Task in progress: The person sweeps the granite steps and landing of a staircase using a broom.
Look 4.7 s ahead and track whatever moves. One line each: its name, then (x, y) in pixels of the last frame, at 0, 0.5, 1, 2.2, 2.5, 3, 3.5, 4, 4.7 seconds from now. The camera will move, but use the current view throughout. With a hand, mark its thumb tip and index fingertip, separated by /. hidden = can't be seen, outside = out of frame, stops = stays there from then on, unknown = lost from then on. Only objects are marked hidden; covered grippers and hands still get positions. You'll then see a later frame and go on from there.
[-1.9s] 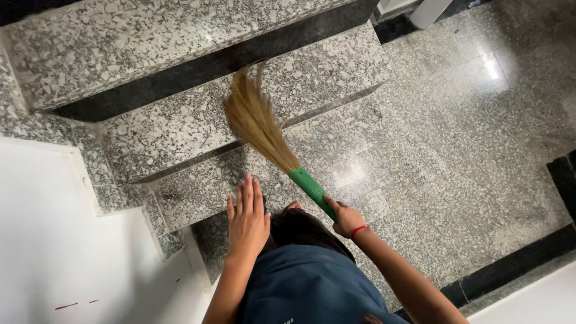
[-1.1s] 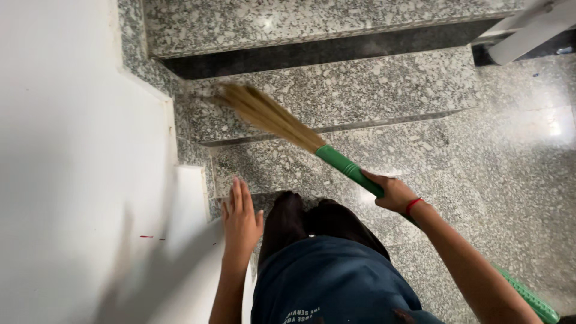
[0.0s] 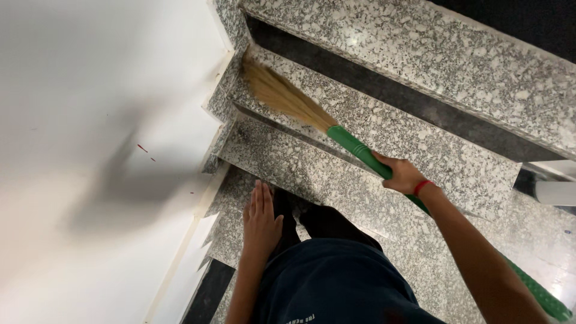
grass broom with green handle: (345, 140) (328, 143) (336, 133) (353, 149) (336, 135) (354, 158) (338, 161) (367, 142) (392, 153)
left hand: (282, 215)/(263, 185) (280, 217)/(262, 188) (277, 220)/(256, 191) (288, 209)/(273, 177) (287, 214)/(270, 183) (285, 216)/(268, 185) (293, 218)/(276, 188) (308, 221)/(293, 189) (332, 220)/(323, 190)
right hand: (385, 185)/(373, 152) (363, 182)/(350, 151) (367, 171)/(356, 142) (398, 197)/(386, 161) (367, 173)/(358, 144) (400, 204)/(385, 168) (383, 197)/(364, 168) (399, 186)/(391, 154) (424, 201)/(415, 168)

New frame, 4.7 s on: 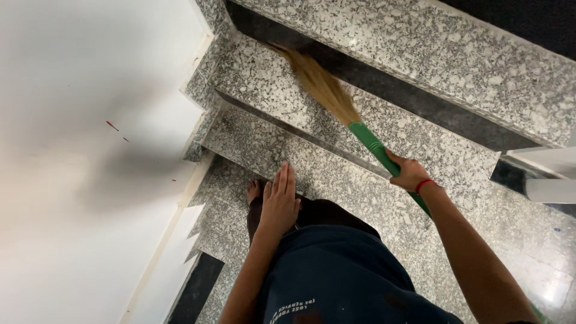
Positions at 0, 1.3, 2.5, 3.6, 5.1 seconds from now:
grass broom with green handle: (364, 135) (392, 169) (393, 226) (487, 239) outside
left hand: (299, 199)/(289, 167) (317, 199)/(319, 167) (359, 218)/(364, 185) (420, 241)/(429, 210) (441, 261)/(457, 231)
right hand: (393, 182)/(386, 150) (413, 227)/(412, 192) (435, 283)/(420, 242) (521, 305)/(514, 266) outside

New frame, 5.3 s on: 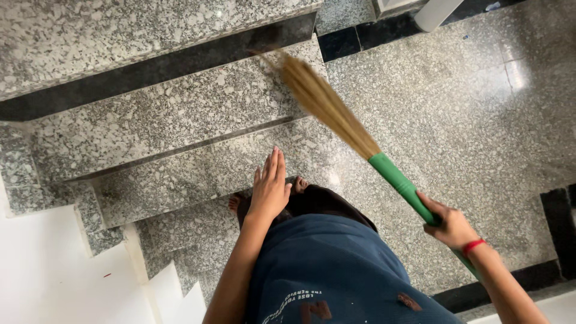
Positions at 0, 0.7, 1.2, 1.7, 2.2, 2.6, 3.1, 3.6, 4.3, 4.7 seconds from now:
grass broom with green handle: (388, 170) (371, 211) (364, 168) (368, 178) (346, 186) (335, 135) (322, 172) (276, 142) (227, 131) (230, 185)
left hand: (290, 183)/(280, 152) (292, 183)/(282, 151) (288, 186)/(277, 155) (285, 187)/(272, 156) (284, 188)/(269, 159) (276, 196)/(258, 168) (261, 197)/(239, 172) (236, 205)/(207, 187) (206, 217)/(175, 202) (189, 217)/(155, 204)
right hand: (426, 228)/(418, 192) (427, 261)/(404, 225) (405, 213)/(388, 182) (413, 226)/(398, 192) (398, 221)/(373, 193) (381, 171)/(361, 143) (387, 188)/(351, 168) (327, 162)/(298, 140) (277, 153)/(253, 129) (284, 184)/(250, 173)

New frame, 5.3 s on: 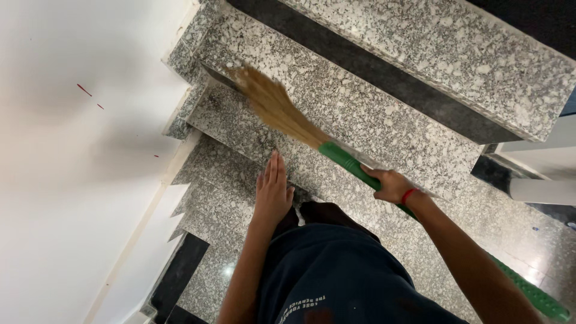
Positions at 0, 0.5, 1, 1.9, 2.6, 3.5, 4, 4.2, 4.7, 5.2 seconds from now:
grass broom with green handle: (337, 156) (333, 106) (312, 138) (293, 172) (314, 190) (299, 218) (311, 294) (327, 309) (343, 279) (327, 294)
left hand: (293, 187)/(279, 156) (272, 183)/(257, 152) (260, 180)/(245, 149) (261, 191)/(245, 163) (275, 223)/(258, 194) (258, 208)/(257, 184) (262, 226)/(272, 206) (266, 232)/(277, 211) (288, 248)/(300, 225) (300, 270)/(313, 247)
right hand: (376, 195)/(361, 164) (359, 153)/(353, 119) (358, 180)/(341, 148) (339, 204)/(318, 175) (359, 233)/(343, 200) (311, 268)/(311, 242) outside outside (315, 306)/(336, 295) outside/(324, 320)

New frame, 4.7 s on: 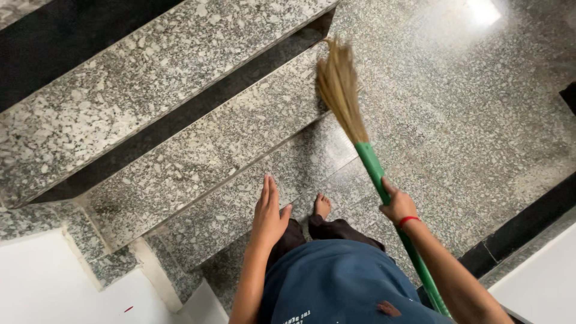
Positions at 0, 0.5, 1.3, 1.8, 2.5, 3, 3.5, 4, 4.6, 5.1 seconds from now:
grass broom with green handle: (370, 160) (375, 186) (337, 197) (401, 160) (293, 223) (376, 170) (309, 200) (277, 229) (365, 168) (308, 215)
left hand: (290, 204)/(270, 177) (324, 202)/(306, 173) (327, 218)/(306, 191) (324, 230)/(305, 201) (275, 256)/(257, 226) (257, 265)/(239, 236) (253, 270)/(232, 245) (256, 267)/(234, 242) (271, 250)/(249, 226) (276, 245)/(256, 219)
right hand: (383, 207)/(383, 177) (412, 237)/(402, 204) (377, 229)/(361, 204) (419, 209)/(418, 176) (328, 262)/(314, 234) (383, 219)/(392, 189) (334, 242)/(326, 212) (319, 263)/(302, 237) (383, 214)/(381, 182) (348, 249)/(329, 225)

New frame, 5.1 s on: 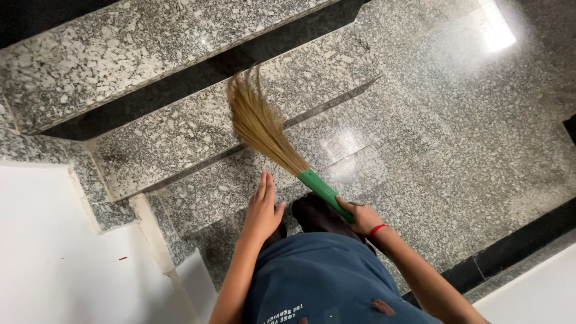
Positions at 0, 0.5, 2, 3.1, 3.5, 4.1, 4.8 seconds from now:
grass broom with green handle: (316, 184) (387, 156) (353, 156) (356, 158) (301, 183) (371, 155) (305, 192)
left hand: (285, 201)/(268, 173) (281, 202)/(265, 172) (287, 202)/(271, 173) (286, 204)/(270, 175) (283, 204)/(268, 175) (264, 217)/(247, 189) (267, 217)/(253, 186)
right hand: (352, 222)/(335, 195) (394, 206)/(403, 180) (371, 202)/(372, 173) (374, 205)/(374, 177) (338, 221)/(327, 193) (382, 201)/(387, 173) (342, 240)/(334, 207)

